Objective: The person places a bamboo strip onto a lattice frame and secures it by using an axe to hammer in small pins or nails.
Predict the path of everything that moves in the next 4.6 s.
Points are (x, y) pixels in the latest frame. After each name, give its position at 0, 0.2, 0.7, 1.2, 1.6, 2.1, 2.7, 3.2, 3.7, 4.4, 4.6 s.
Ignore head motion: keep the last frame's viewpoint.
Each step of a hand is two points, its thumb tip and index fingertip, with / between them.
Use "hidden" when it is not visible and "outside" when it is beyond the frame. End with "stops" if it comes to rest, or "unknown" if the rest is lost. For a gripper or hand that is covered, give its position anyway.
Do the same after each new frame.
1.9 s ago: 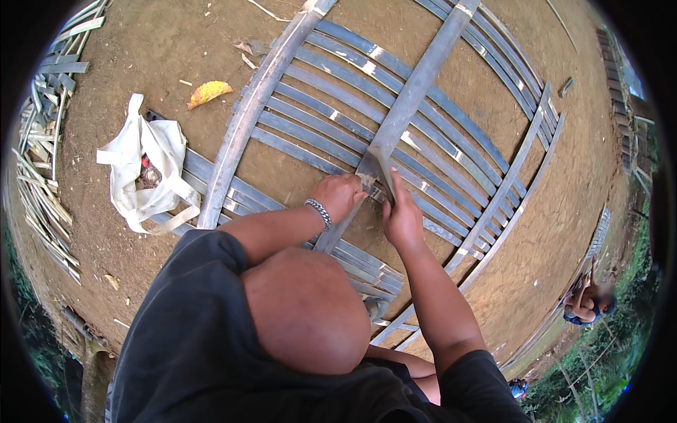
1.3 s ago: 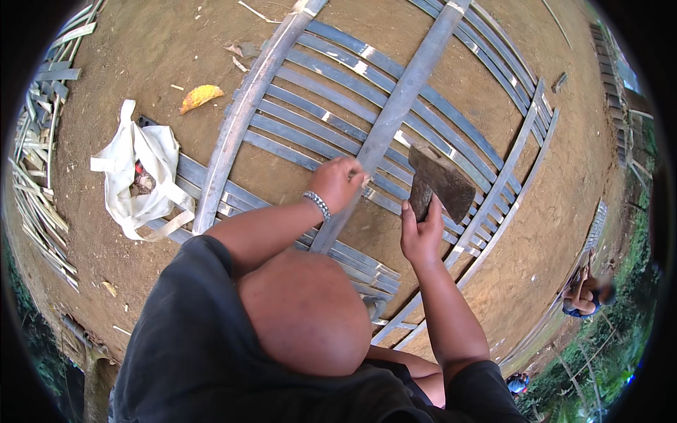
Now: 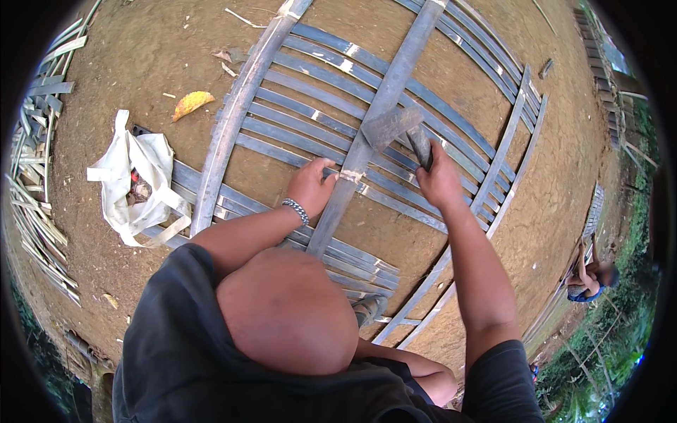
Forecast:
axe with wooden handle: (406, 132) (417, 107) (386, 123) (394, 124) (378, 127) (416, 114) (385, 115) (374, 139) (375, 142) (381, 158) (390, 154)
small bunch of nails: (330, 172) (318, 173) (307, 162) (315, 148) (294, 148) (293, 138) hidden hidden hidden hidden hidden
left hand: (335, 175)/(330, 165) (323, 176)/(319, 168) (315, 164)/(310, 158) (321, 149)/(317, 143) (304, 148)/(300, 143) (299, 140)/(295, 134) (293, 138)/(293, 131) (292, 135)/(293, 129) (292, 139)/(293, 133) (291, 136)/(295, 130) (291, 139)/(298, 130)
right hand: (419, 168)/(430, 137) (432, 143)/(439, 105) (427, 144)/(401, 109) (428, 149)/(410, 110) (424, 146)/(392, 115) (421, 139)/(424, 120) (403, 150)/(400, 129) (396, 168)/(391, 138) (395, 176)/(389, 142) (397, 182)/(395, 151) (395, 177)/(399, 145)

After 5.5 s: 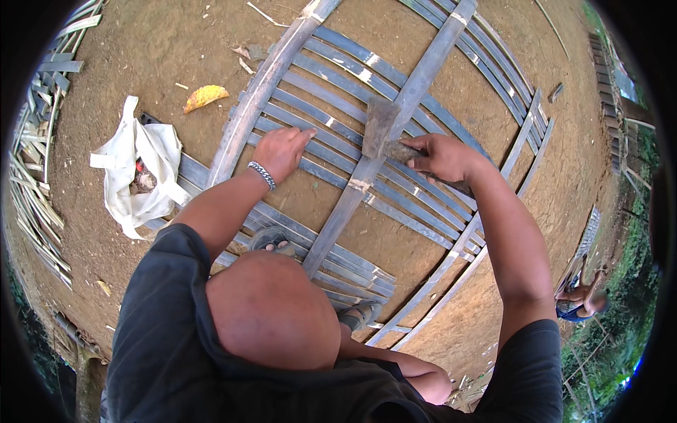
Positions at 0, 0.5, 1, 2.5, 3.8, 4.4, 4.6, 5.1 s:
axe with wooden handle: (391, 140) (391, 129) (385, 172) (385, 175) (407, 174) (430, 181) (384, 171) (384, 171)
right hand: (409, 160)/(401, 141) (408, 164)/(399, 134) (402, 199)/(396, 169) (402, 202)/(401, 177) (405, 197)/(409, 170) (408, 196)/(417, 174) (397, 200)/(402, 173) (396, 198)/(396, 165)

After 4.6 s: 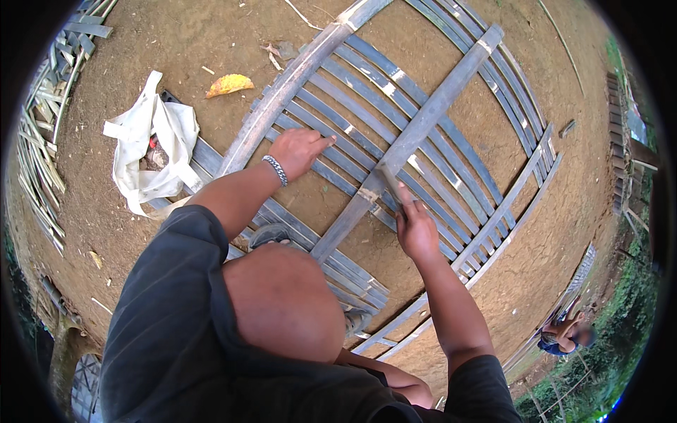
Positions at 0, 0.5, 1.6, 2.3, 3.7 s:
axe with wooden handle: (392, 184) (393, 184) (431, 200) (377, 260) (400, 284)
left hand: (315, 150)/(333, 140) (315, 149)/(332, 137) (321, 147)/(331, 133) (341, 224)/(351, 223) (345, 227)/(349, 233)
right hand: (402, 214)/(410, 188) (400, 212)/(405, 180) (419, 227)/(434, 204) (381, 284)/(394, 266) (362, 238)/(364, 236)

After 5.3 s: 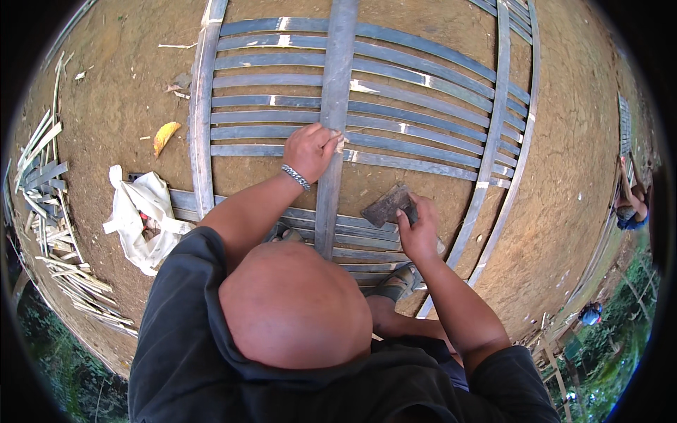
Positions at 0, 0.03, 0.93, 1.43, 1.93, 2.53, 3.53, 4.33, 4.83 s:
axe with wooden handle: (396, 208) (396, 208) (380, 166) (376, 159) (362, 160) (381, 173) (380, 158) (367, 162) (398, 157)
left hand: (339, 137)/(336, 136) (339, 136)/(335, 136) (340, 138)/(335, 138) (339, 140)/(333, 140) (339, 139)/(334, 139) (330, 165)/(322, 127) (325, 165)/(312, 122) (315, 183)/(307, 140) (313, 183)/(306, 142)
right hand: (400, 214)/(409, 196) (405, 213)/(415, 194) (367, 192)/(376, 167) (366, 184)/(375, 159) (364, 185)/(373, 162) (362, 187)/(368, 164) (365, 184)/(374, 161) (360, 181)/(367, 157) (370, 181)/(376, 167)

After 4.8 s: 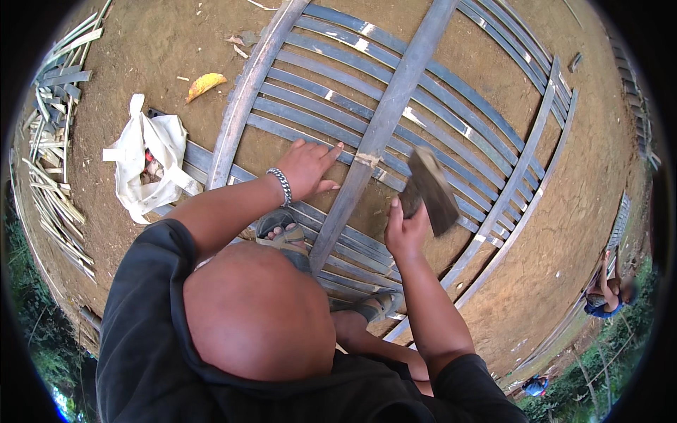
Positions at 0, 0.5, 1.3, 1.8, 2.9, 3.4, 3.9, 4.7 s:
axe with wooden handle: (426, 192) (424, 208) (414, 196) (365, 209) (386, 218) (412, 233) (396, 228) (398, 225)
small metal nail: hidden hidden hidden hidden (356, 246) (353, 205) (364, 168) (370, 165)
left hand: (333, 188)/(341, 147) (328, 197)/(338, 163) (347, 194)/(354, 197) (345, 187)/(362, 225) (348, 251)/(352, 248) (351, 209)/(349, 210) (358, 171)/(357, 167) (364, 173)/(361, 172)
right hand: (389, 205)/(397, 194) (385, 200)/(394, 189) (383, 215)/(397, 206) (349, 231)/(360, 218) (356, 249)/(367, 243) (379, 255)/(390, 253) (364, 259)/(375, 257) (365, 257)/(376, 255)

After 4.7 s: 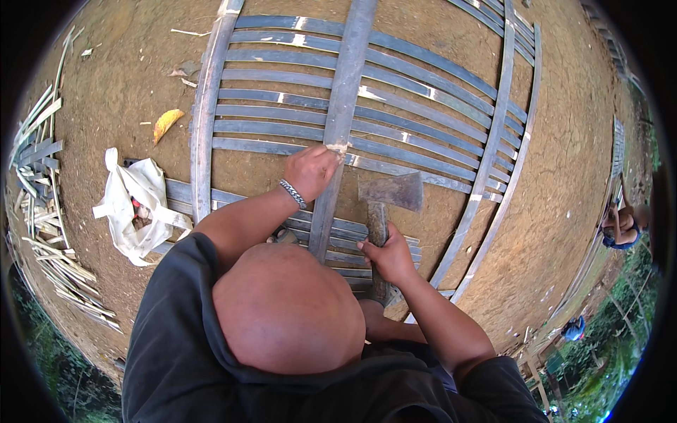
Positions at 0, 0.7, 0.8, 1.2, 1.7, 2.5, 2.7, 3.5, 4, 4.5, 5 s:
axe with wooden handle: (384, 204) (366, 190) (364, 189) (371, 187) (388, 202) (389, 203) (368, 186) (358, 179) (399, 193) (361, 178) (404, 200)
left hand: (336, 162)/(333, 161) (335, 161)/(332, 160) (333, 162)/(329, 161) (335, 164)/(331, 155) (296, 172)/(296, 145) (276, 160)/(281, 142) stops
right hand: (359, 244)/(370, 239) (356, 209)/(364, 193) (356, 209)/(364, 191) (361, 206)/(368, 187) (370, 204)/(374, 185) (341, 211)/(350, 204) (339, 203)/(345, 198) (350, 199)/(358, 192) (353, 203)/(362, 191) (344, 195)/(354, 191) (350, 200)/(361, 196)

